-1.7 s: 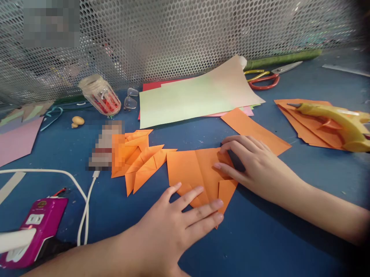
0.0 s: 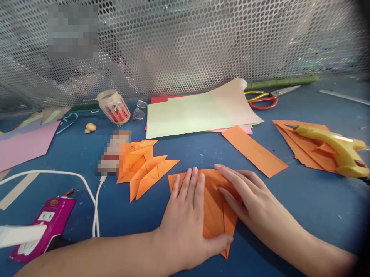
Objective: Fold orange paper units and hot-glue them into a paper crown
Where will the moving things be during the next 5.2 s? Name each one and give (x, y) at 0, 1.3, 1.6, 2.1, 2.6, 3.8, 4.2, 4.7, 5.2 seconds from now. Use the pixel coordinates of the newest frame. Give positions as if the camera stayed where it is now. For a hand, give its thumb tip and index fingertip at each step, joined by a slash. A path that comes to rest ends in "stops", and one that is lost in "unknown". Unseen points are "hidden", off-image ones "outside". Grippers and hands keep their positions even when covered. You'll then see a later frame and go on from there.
left hand: (235, 242)/(203, 176) (229, 241)/(202, 182) (229, 239)/(204, 181) (231, 238)/(208, 206) (234, 235)/(208, 201) (234, 237)/(207, 199) (234, 234)/(209, 201) (231, 231)/(211, 202) (231, 227)/(210, 203)
right hand: (225, 189)/(213, 166) (229, 205)/(209, 188) (224, 202)/(208, 190) (224, 202)/(208, 190) (220, 190)/(202, 168) (219, 188)/(196, 173) (219, 189)/(199, 170) (218, 190)/(196, 172) (229, 187)/(208, 180)

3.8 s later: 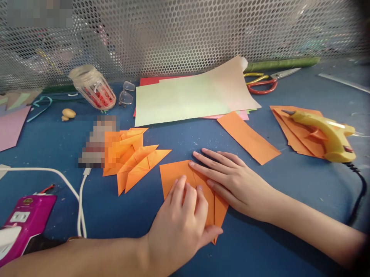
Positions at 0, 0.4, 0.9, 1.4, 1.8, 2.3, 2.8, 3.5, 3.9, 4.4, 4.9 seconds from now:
creased orange origami paper: (197, 195) (196, 194) (196, 194) (197, 194) (197, 194) (197, 194) (197, 194) (207, 199) (211, 197) (210, 192) (208, 179)
left hand: (224, 225)/(199, 190) (225, 223)/(201, 192) (222, 220)/(203, 192) (222, 217)/(202, 194) (224, 216)/(201, 193) (225, 215)/(202, 193) (222, 215)/(201, 192) (186, 179)/(199, 181) (187, 177)/(196, 186) (188, 174)/(197, 178) (185, 175)/(190, 174)
right hand: (212, 178)/(189, 163) (211, 179)/(192, 161) (211, 180)/(189, 163) (222, 177)/(200, 171) (233, 178)/(227, 187) (230, 179)/(229, 187) (233, 184)/(236, 191) (232, 174)/(230, 179) (227, 173)/(230, 168) (231, 219)/(240, 206) (231, 183)/(227, 186)

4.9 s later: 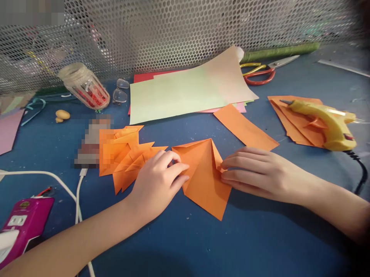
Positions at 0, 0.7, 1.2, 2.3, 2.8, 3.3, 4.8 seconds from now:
creased orange origami paper: (205, 174) (204, 172) (203, 173) (195, 163) stops
left hand: (182, 171)/(186, 170) (183, 181)/(185, 168) (210, 216)/(190, 201) (183, 197)/(190, 193) (192, 187)/(187, 200) (183, 182)/(187, 190) (200, 236)/(191, 189)
right hand: (228, 177)/(224, 180) (219, 207)/(219, 185) (211, 192)/(219, 185) (209, 171)/(222, 179) (208, 170)/(225, 179) (210, 169)/(203, 165) (220, 174)/(212, 172)

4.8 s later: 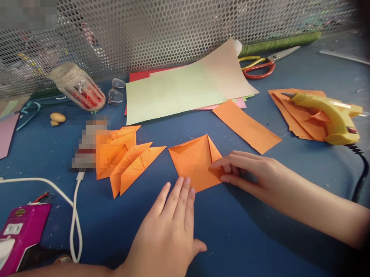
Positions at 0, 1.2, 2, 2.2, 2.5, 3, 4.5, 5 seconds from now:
left hand: (202, 238)/(192, 190) (190, 192)/(189, 188) (198, 199)/(195, 201) (200, 202)/(196, 199) (200, 204)/(197, 202) (198, 202)/(198, 202) (198, 205)/(200, 199) (197, 210)/(204, 198)
right hand: (221, 174)/(212, 172) (230, 171)/(221, 178) (228, 191)/(231, 193) (230, 203)/(232, 192) (229, 191)/(225, 193) (221, 184)/(222, 188) (219, 173)/(232, 185) (224, 174)/(223, 181)

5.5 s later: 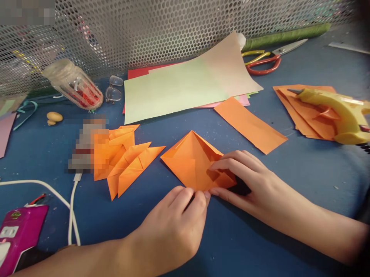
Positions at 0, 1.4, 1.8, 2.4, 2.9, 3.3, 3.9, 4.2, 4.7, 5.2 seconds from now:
creased orange origami paper: (197, 163) (219, 179) (225, 187) (220, 199) (209, 208) (211, 204) stops
left hand: (200, 206)/(207, 192) (194, 199)/(200, 193) (200, 204)/(203, 186) (222, 236)/(190, 179) (217, 227)/(189, 177) (214, 219)/(191, 179) (226, 234)/(194, 174) (203, 200)/(191, 176) (198, 196)/(191, 175) (198, 196)/(191, 179)
right hand: (211, 186)/(212, 174) (223, 194)/(207, 198) (230, 188)/(215, 184) (221, 194)/(207, 172) (212, 197)/(198, 172) (218, 167)/(207, 162) (213, 165)/(207, 165) (225, 168)/(197, 164) (227, 174)/(196, 165) (231, 166)/(200, 162)

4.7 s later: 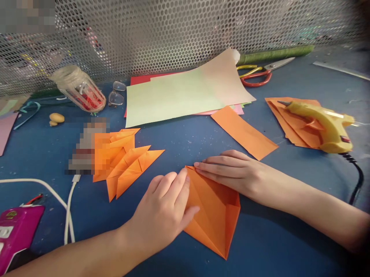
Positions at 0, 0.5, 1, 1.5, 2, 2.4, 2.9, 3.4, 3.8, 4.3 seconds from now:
left hand: (194, 198)/(188, 178) (194, 199)/(188, 182) (195, 200)/(192, 172) (196, 202)/(192, 169) (197, 202)/(192, 169) (195, 201)/(193, 169) (197, 198)/(194, 174) (197, 202)/(193, 173) (197, 200)/(192, 175) (177, 216)/(187, 219)
right hand: (222, 178)/(193, 169) (226, 171)/(197, 166) (224, 176)/(197, 166) (226, 175)/(203, 164) (228, 177)/(210, 173) (212, 172)/(216, 174) (217, 183)/(212, 188) (238, 234)/(213, 204) (223, 217)/(230, 212) (217, 206)/(216, 206)

